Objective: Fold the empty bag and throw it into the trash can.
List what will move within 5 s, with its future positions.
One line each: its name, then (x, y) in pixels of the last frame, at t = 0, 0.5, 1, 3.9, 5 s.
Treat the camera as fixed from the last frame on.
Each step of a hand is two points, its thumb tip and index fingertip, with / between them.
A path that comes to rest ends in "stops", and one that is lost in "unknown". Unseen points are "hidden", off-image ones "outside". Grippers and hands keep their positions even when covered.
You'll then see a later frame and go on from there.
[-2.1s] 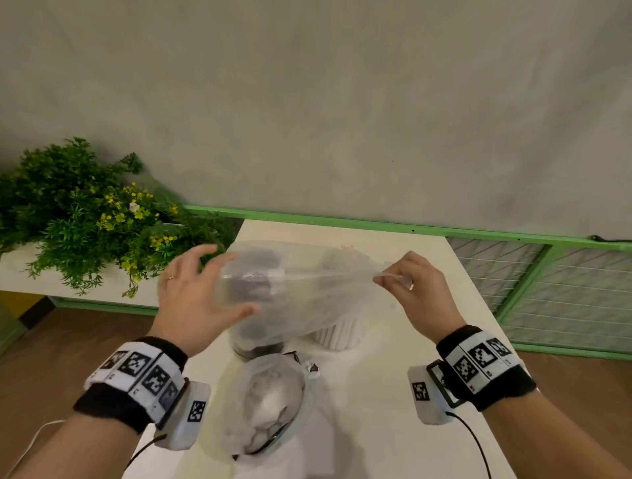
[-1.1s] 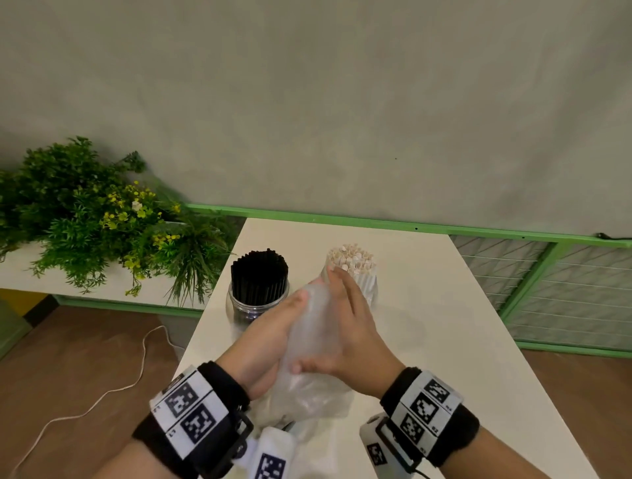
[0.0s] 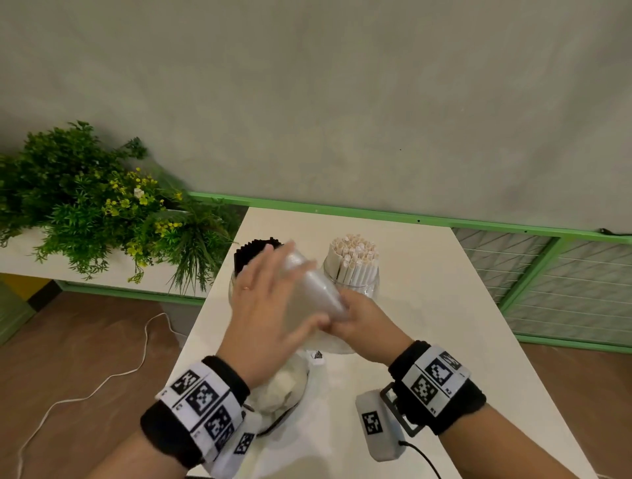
clear plastic bag: (316, 294) (298, 297) (307, 310) hidden hidden
frosted bag with black zip edge and lettering: (279, 389) (279, 389) (279, 389) (279, 389) (308, 388)
left hand: (327, 311)/(314, 255) (311, 306)/(284, 275) (299, 286)/(300, 278) unknown
right hand: (315, 319)/(314, 307) (323, 292)/(333, 271) (321, 299)/(334, 279) unknown

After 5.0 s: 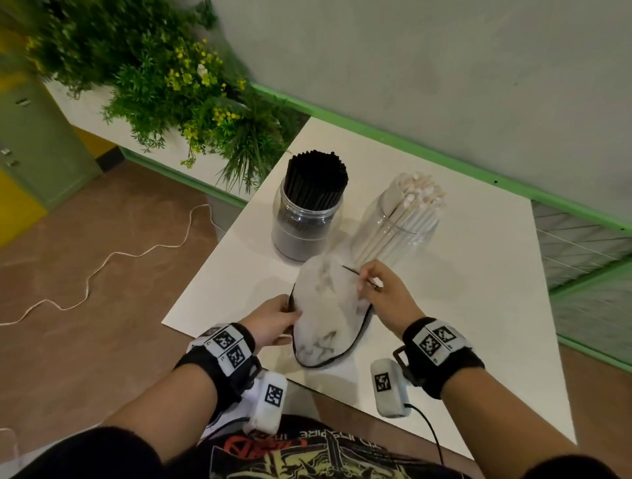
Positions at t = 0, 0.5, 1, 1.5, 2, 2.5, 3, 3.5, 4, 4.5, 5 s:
frosted bag with black zip edge and lettering: (328, 310) (349, 289) (368, 295) (340, 281) (323, 306) (323, 312) (329, 309) (332, 328) (348, 337) (330, 332) (321, 330)
left hand: (304, 315)/(301, 313) (287, 257)/(318, 255) (416, 287)/(407, 230) (323, 213)/(316, 216) (248, 271)/(240, 277) (310, 362)/(297, 357) (250, 331)/(243, 321) (240, 348)/(255, 318) (278, 371)/(289, 349) (262, 339)/(257, 311) (305, 345)/(298, 317)
right hand: (366, 291)/(360, 284) (422, 284)/(409, 296) (401, 255)/(396, 245) (444, 291)/(442, 283) (407, 323)/(412, 289) (368, 354)/(350, 325) (429, 342)/(408, 334) (426, 330)/(414, 333) (434, 341)/(423, 345) (376, 364)/(381, 320) (377, 336)/(361, 312)

